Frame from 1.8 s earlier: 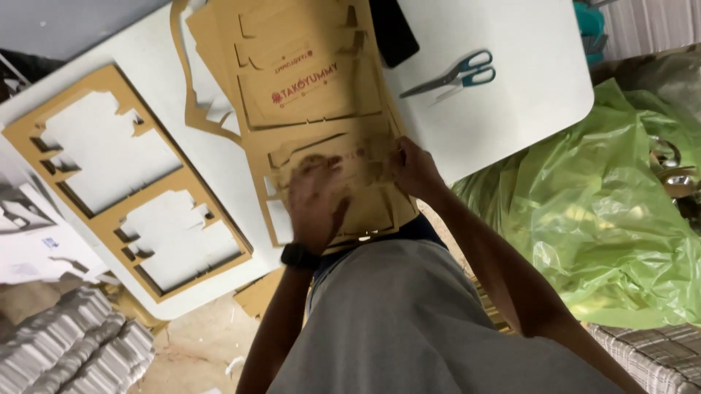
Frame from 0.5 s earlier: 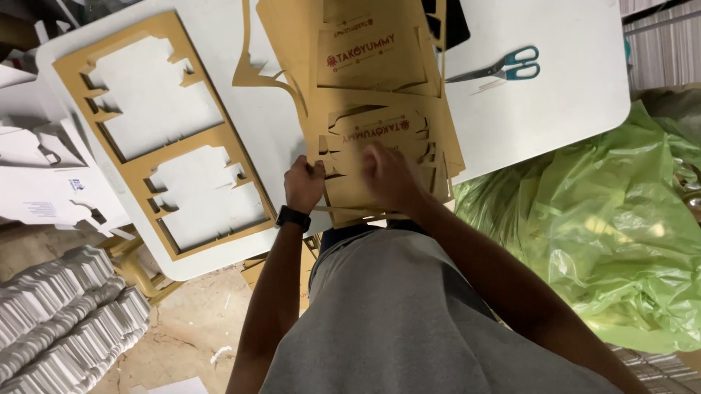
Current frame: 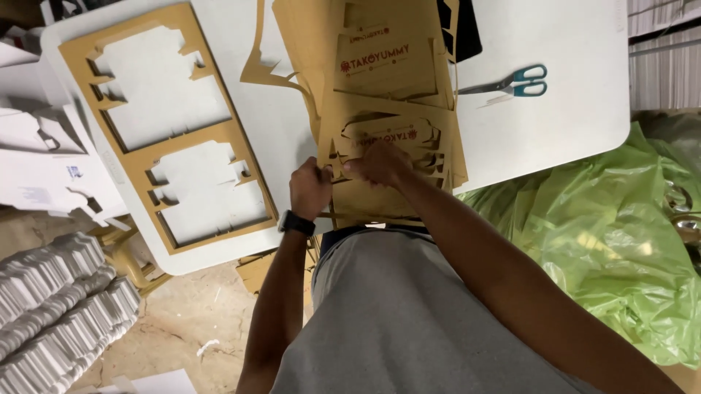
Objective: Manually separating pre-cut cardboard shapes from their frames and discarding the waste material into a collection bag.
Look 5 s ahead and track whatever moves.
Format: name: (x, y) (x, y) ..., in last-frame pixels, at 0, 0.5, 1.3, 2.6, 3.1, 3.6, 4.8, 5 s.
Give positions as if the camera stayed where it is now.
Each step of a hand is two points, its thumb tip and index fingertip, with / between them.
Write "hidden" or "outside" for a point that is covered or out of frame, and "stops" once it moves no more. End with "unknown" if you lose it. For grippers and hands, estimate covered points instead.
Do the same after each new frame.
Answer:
cardboard waste frame strips: (378, 104) (379, 93) (387, 87) (407, 89) (365, 97) (312, 187) outside (475, 384)
left hand: (325, 167)/(323, 177) (339, 145)/(335, 142) (373, 122)/(349, 125) (403, 136)/(388, 140) (313, 126)/(302, 142) (248, 232)/(245, 237) outside/(427, 366) (451, 387)/(460, 366)
right hand: (341, 167)/(363, 180) (347, 162)/(360, 155) (439, 121)/(458, 117) (461, 102)/(469, 89) (434, 124)/(444, 90) (389, 196)/(371, 146) outside outside/(455, 384)

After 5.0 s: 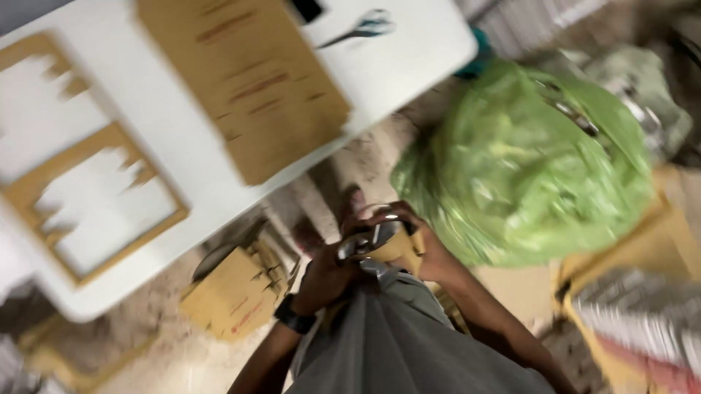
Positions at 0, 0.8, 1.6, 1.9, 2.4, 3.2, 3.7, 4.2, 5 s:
cardboard waste frame strips: (386, 241) (600, 209) (508, 192) hidden hidden hidden hidden hidden hidden
printed cardboard box blanks: (272, 115) (272, 115) (272, 115) (272, 115) (272, 115) (272, 115) (268, 116) (278, 127) (234, 240)
green plastic waste bag: (531, 164) (531, 164) (591, 137) (605, 129) (571, 140) (465, 76) stops
left hand: (372, 263)/(377, 244) (574, 186)/(566, 153) (599, 161)/(595, 160) (610, 151)/(605, 157) (688, 150)/(699, 130) (312, 143)/(310, 133) (235, 166)/(224, 165) (256, 168)/(241, 174) (263, 273)/(258, 278)
right hand: (373, 276)/(358, 238) (584, 207)/(590, 200) (494, 208)/(498, 191) (506, 204)/(517, 188) (574, 185)/(568, 174) (392, 126)/(386, 124) (319, 126)/(334, 114) (315, 120)/(337, 105) (249, 190)/(238, 180)

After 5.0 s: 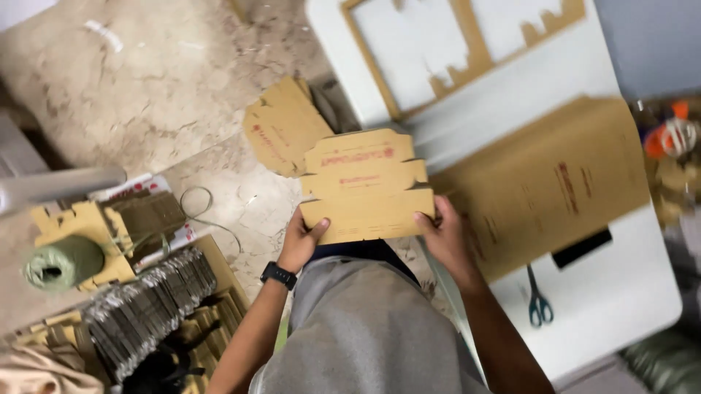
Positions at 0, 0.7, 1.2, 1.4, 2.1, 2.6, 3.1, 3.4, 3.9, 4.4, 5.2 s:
printed cardboard box blanks: (365, 186) (277, 136) (280, 128) stops
batch of pre-cut cardboard sheets: (537, 186) (537, 186) (537, 186) (537, 186) (533, 192) (530, 203) (541, 195) (542, 193) (550, 203) (521, 203) (506, 206)
left hand: (331, 216)/(322, 203) (307, 166)/(308, 168) (327, 170)/(325, 187) (339, 171)/(339, 176) (439, 210)/(436, 190) (466, 223)/(448, 210) (478, 191)/(455, 179) (500, 203)/(483, 187) (480, 211)/(460, 198) (410, 221)/(435, 179) (427, 203)/(411, 195)
right hand: (416, 216)/(425, 203) (276, 94)/(267, 84) (288, 97)/(287, 87) (377, 147)/(378, 136) (478, 276)/(489, 285) (498, 283)/(495, 289) (515, 270)/(509, 264) (511, 261)/(514, 259) (503, 271)/(504, 275) (447, 284)/(494, 269) (435, 213)/(434, 231)

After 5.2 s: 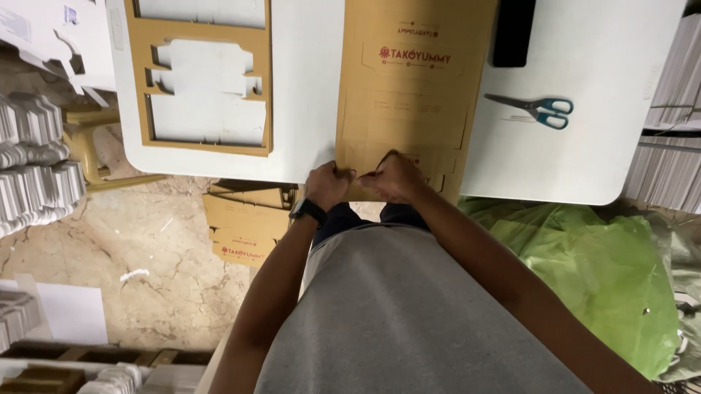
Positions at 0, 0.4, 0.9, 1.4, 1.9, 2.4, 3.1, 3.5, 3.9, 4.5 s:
batch of pre-cut cardboard sheets: (412, 93) (408, 87) (410, 79) (407, 77) (406, 84) (410, 78) (413, 79) (407, 79) (409, 74) (405, 73)
left hand: (354, 173)/(342, 177) (353, 171)/(346, 176) (371, 167)/(351, 172) (361, 179)/(348, 174) (353, 151)/(333, 156) (356, 135)/(347, 150) (355, 135)/(335, 155) (355, 135)/(338, 154) (352, 142)/(337, 155) (356, 147)/(342, 158)
right hand: (358, 183)/(375, 193) (353, 175)/(369, 182) (362, 169)/(376, 173) (357, 177)/(371, 176) (385, 148)/(395, 168) (348, 126)/(364, 140) (352, 136)/(372, 151) (357, 145)/(366, 154) (363, 154)/(366, 160) (359, 153)/(364, 161)

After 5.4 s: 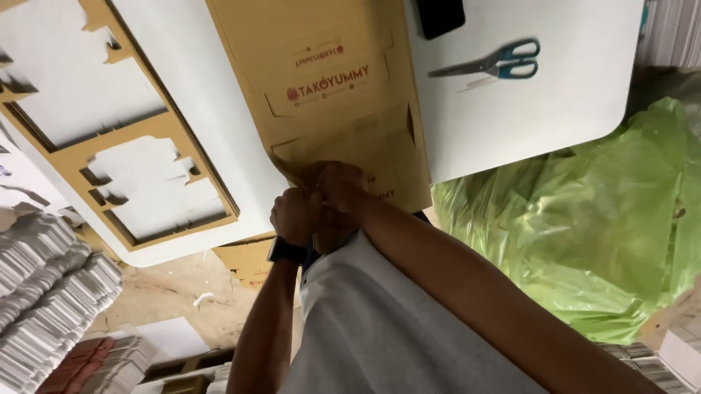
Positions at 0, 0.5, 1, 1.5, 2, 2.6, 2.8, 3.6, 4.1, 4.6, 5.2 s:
batch of pre-cut cardboard sheets: (329, 109) (331, 111) (326, 126) (327, 114) (332, 116) (330, 96) (331, 98) (325, 102) (329, 104) (326, 110) (327, 111)
printed cardboard box blanks: hidden hidden hidden (347, 177) (357, 189) (345, 175) (351, 178) (342, 174) (345, 180) stops
left hand: (315, 198)/(305, 208) (316, 196)/(296, 188) (297, 202)/(300, 209) (296, 189)/(296, 194) (288, 190)/(270, 189) (393, 141)/(353, 93) (409, 166)/(368, 112) (383, 191)/(390, 132) (383, 182)/(388, 127) (401, 180)/(360, 115) (394, 168)/(361, 116)
right hand: (322, 196)/(325, 201) (311, 205)/(326, 205) (326, 187)/(330, 189) (351, 189)/(368, 193) (409, 184)/(408, 175) (401, 181)/(408, 187) (418, 185)/(421, 178) (396, 186)/(393, 187) (396, 186)/(395, 190) (403, 172)/(414, 175) (386, 175)/(404, 178)

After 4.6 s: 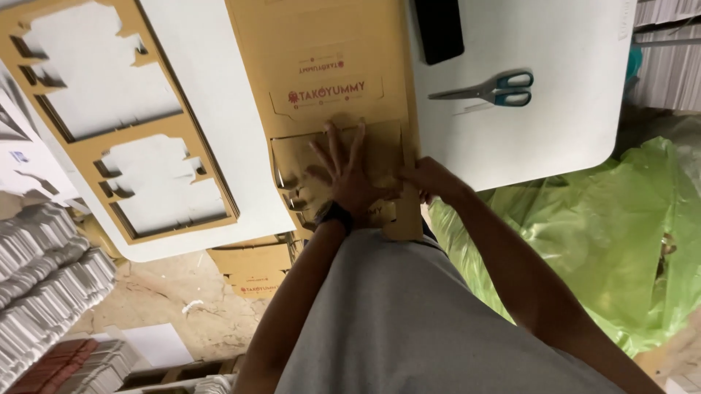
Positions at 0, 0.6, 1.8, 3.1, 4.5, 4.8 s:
batch of pre-cut cardboard sheets: (329, 115) (330, 116) (332, 112) (329, 114) (319, 145) (311, 135)
printed cardboard box blanks: (337, 181) (337, 182) (338, 175) (342, 177) (353, 198) (383, 231)
left hand: (395, 187)/(361, 122) (389, 175)/(362, 123) (385, 155)/(362, 119) (348, 249)/(344, 219) (328, 215)/(314, 216) (328, 216)/(309, 213)
right hand: (398, 179)/(409, 184) (381, 180)/(399, 185) (408, 154)/(398, 181) (399, 194)/(414, 187) (361, 211)/(366, 202) (411, 261)/(412, 261)

